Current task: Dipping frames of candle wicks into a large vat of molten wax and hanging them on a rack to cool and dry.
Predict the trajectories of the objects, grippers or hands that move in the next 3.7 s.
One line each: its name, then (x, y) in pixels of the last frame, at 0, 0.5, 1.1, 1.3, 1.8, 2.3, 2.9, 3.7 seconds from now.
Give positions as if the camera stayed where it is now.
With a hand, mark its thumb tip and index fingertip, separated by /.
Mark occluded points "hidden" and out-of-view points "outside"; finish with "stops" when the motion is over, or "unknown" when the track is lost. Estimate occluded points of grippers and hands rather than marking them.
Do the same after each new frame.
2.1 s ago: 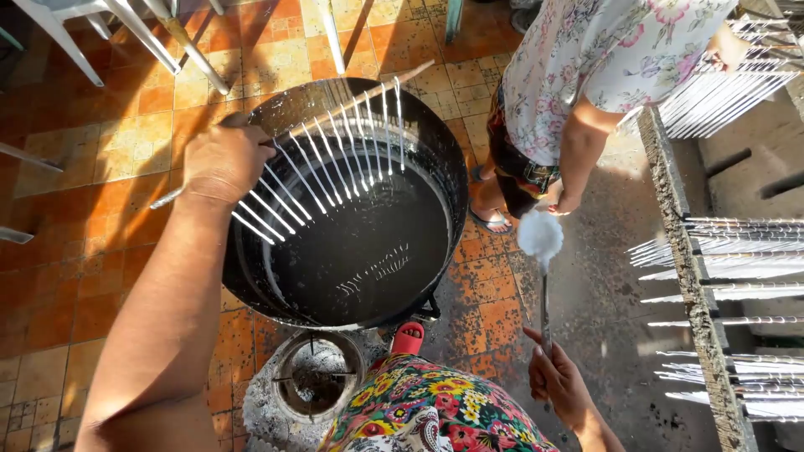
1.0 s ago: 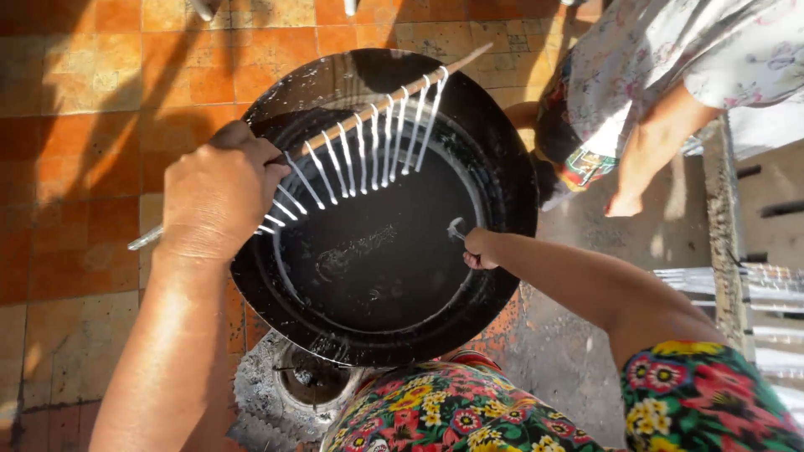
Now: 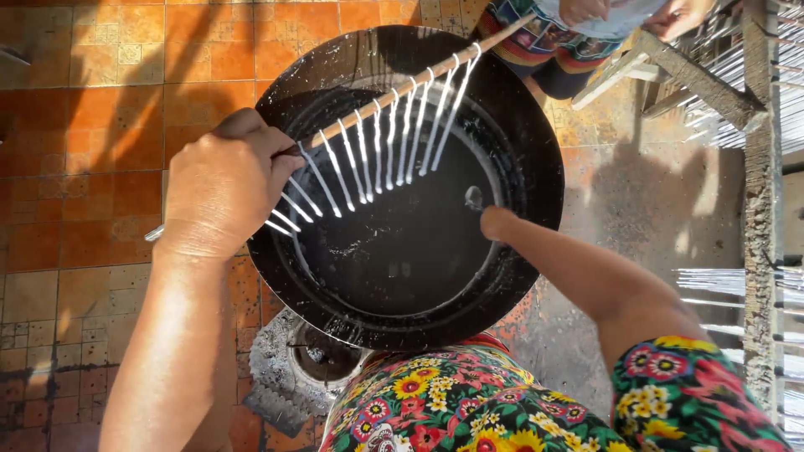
wax-coated metal ladle: (477, 205) (412, 230) (418, 265) (364, 282) (423, 315) (441, 300) (441, 287) (545, 360)
rod of white candle wicks: (337, 128) (342, 135) (378, 168) (399, 173) (430, 204) (413, 213) (408, 213) (407, 210)
left hand: (298, 160)/(284, 155) (302, 163)/(293, 155) (338, 189)/(340, 180) (367, 191)/(369, 182) (399, 223)/(398, 214) (395, 225)/(393, 225) (392, 226)/(387, 227) (392, 218)/(385, 218)
right hand: (496, 232)/(495, 226) (449, 258)/(435, 233) (437, 285)/(439, 290) (388, 295)/(382, 296) (493, 347)/(466, 324) (517, 351)/(479, 318) (504, 352)/(481, 317) (619, 451)/(598, 408)

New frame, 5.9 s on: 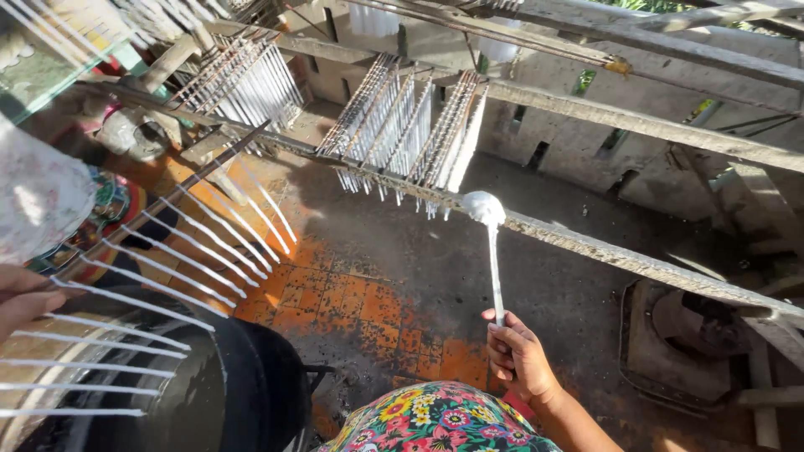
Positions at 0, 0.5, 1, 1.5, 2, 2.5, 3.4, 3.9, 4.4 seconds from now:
wax-coated metal ladle: (494, 255) (689, 255) (765, 246) (753, 214) (740, 198) (730, 195) (732, 194) (734, 201) (687, 211)
rod of white candle wicks: (107, 239) (431, 91) (593, 52) (554, 130) (512, 142) (492, 140) stops
left hand: (62, 298)/(75, 288) (427, 107)/(399, 108) (577, 66)/(556, 65) (546, 141)/(536, 142) (513, 150)/(507, 155) (496, 151)/(490, 154) (490, 153)/(484, 157) (492, 138)/(473, 135) (443, 203)/(431, 195)
right hand: (493, 327)/(486, 315) (677, 324)/(664, 316) (732, 321)/(722, 308) (713, 276)/(710, 266) (700, 254)/(698, 246) (693, 249)/(691, 242) (696, 248)/(693, 240) (697, 254)/(695, 249) (678, 269)/(664, 263)

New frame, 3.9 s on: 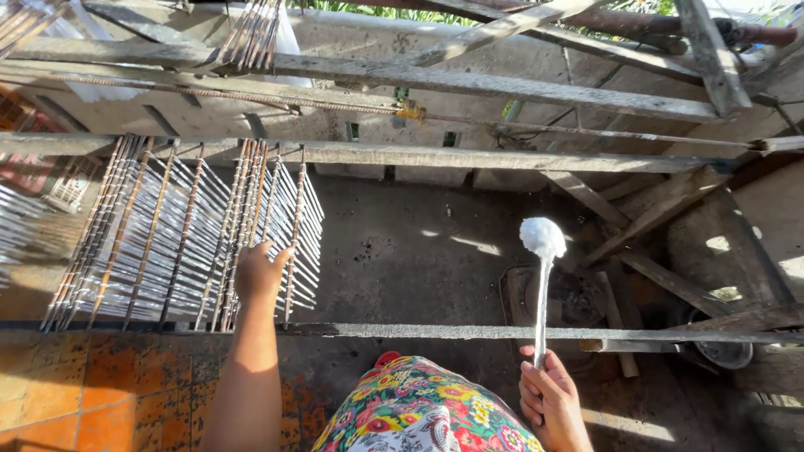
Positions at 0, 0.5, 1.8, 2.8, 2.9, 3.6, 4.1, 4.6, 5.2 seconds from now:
wax-coated metal ladle: (543, 289) (506, 305) (376, 258) (383, 259) (384, 260) (386, 266) stops
left hand: (290, 248)/(268, 244) (245, 366)/(227, 357) (127, 351)/(124, 334) (193, 319)/(202, 315) (194, 319)/(203, 316) (215, 311)/(209, 301) (205, 314)/(205, 300) (210, 309)/(210, 299) (215, 308)/(214, 302)
right hand: (525, 364)/(522, 353) (512, 380)/(500, 371) (375, 332)/(370, 325) (376, 333)/(374, 327) (376, 334)/(374, 327) (377, 339)/(373, 333) (374, 343)/(370, 335) stops

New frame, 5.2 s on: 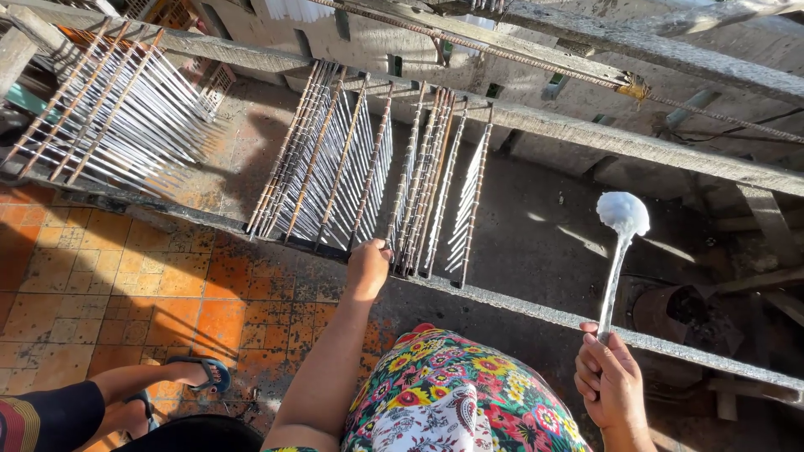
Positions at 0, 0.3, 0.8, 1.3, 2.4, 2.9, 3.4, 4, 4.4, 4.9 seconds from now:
wax-coated metal ladle: (616, 264) (615, 266) (617, 267) (614, 267) (618, 271) (615, 274) (616, 274) (622, 278) (619, 277) (592, 280)
left hand: (387, 251)/(382, 244) (390, 252)/(384, 242) (391, 255)/(388, 243) (393, 258)/(387, 244) (417, 255)/(379, 227) (419, 256)/(382, 227) (410, 263)/(400, 234) (435, 264)/(435, 254) (428, 304)/(427, 301) (393, 393)/(381, 414)
right hand: (590, 337)/(582, 327) (589, 338)/(580, 326) (591, 339)/(581, 327) (587, 338)/(580, 327) (590, 341)/(582, 330) (589, 345)/(581, 333) (589, 344)/(581, 332) (595, 349)/(586, 336) (593, 347)/(584, 335) (594, 356)/(582, 346)

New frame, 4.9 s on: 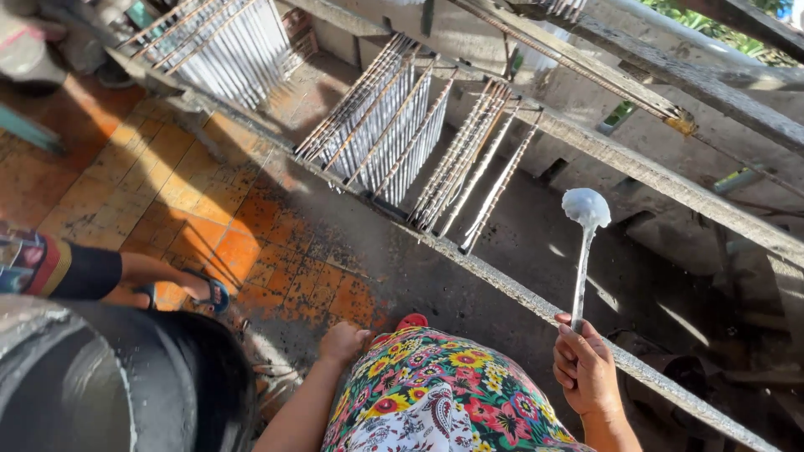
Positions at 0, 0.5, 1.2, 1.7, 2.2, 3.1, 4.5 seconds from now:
wax-coated metal ladle: (584, 259) (592, 305) (651, 280) (622, 249) (613, 232) (603, 228) (600, 228)
rod of white candle wicks: (413, 138) (413, 138) (413, 138) (419, 130) (434, 133) (429, 128) (432, 136)
left hand: (370, 335)/(353, 349) outside (381, 199)/(380, 194) (386, 182)/(382, 186) (396, 183)/(393, 184) (395, 185)/(393, 186) (364, 171)/(368, 172)
right hand: (566, 328)/(558, 319) (587, 381)/(577, 368) (612, 347)/(603, 338) (572, 303)/(568, 295) (564, 287)/(561, 279) (559, 281)/(556, 274) (557, 282)/(553, 273)

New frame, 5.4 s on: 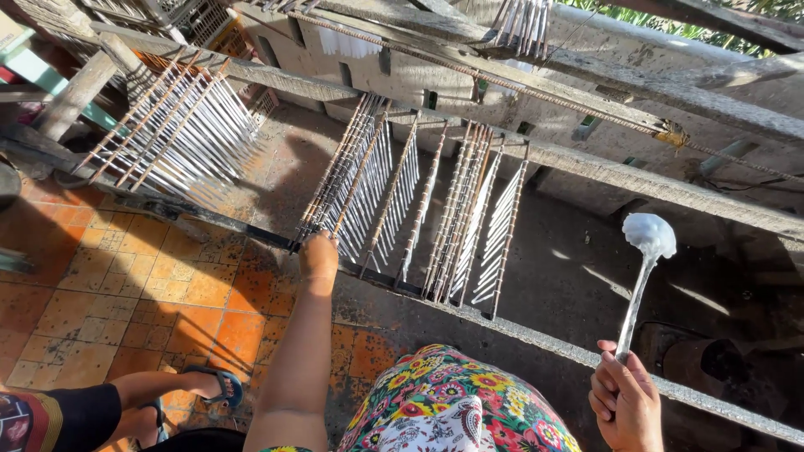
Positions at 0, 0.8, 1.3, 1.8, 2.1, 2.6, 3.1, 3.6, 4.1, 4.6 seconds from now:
wax-coated metal ladle: (639, 285) (704, 241) (555, 212) outside outside outside outside outside outside outside
rod of white candle wicks: (358, 176) (305, 113) outside outside outside outside outside outside outside outside
left hand: (328, 238)/(329, 237) (231, 247)/(225, 250) outside outside outside unknown
right hand: (609, 355)/(601, 346) (701, 320)/(679, 290) (593, 271)/(567, 293) (447, 428)/(471, 451) (355, 447)/outside outside outside outside outside outside

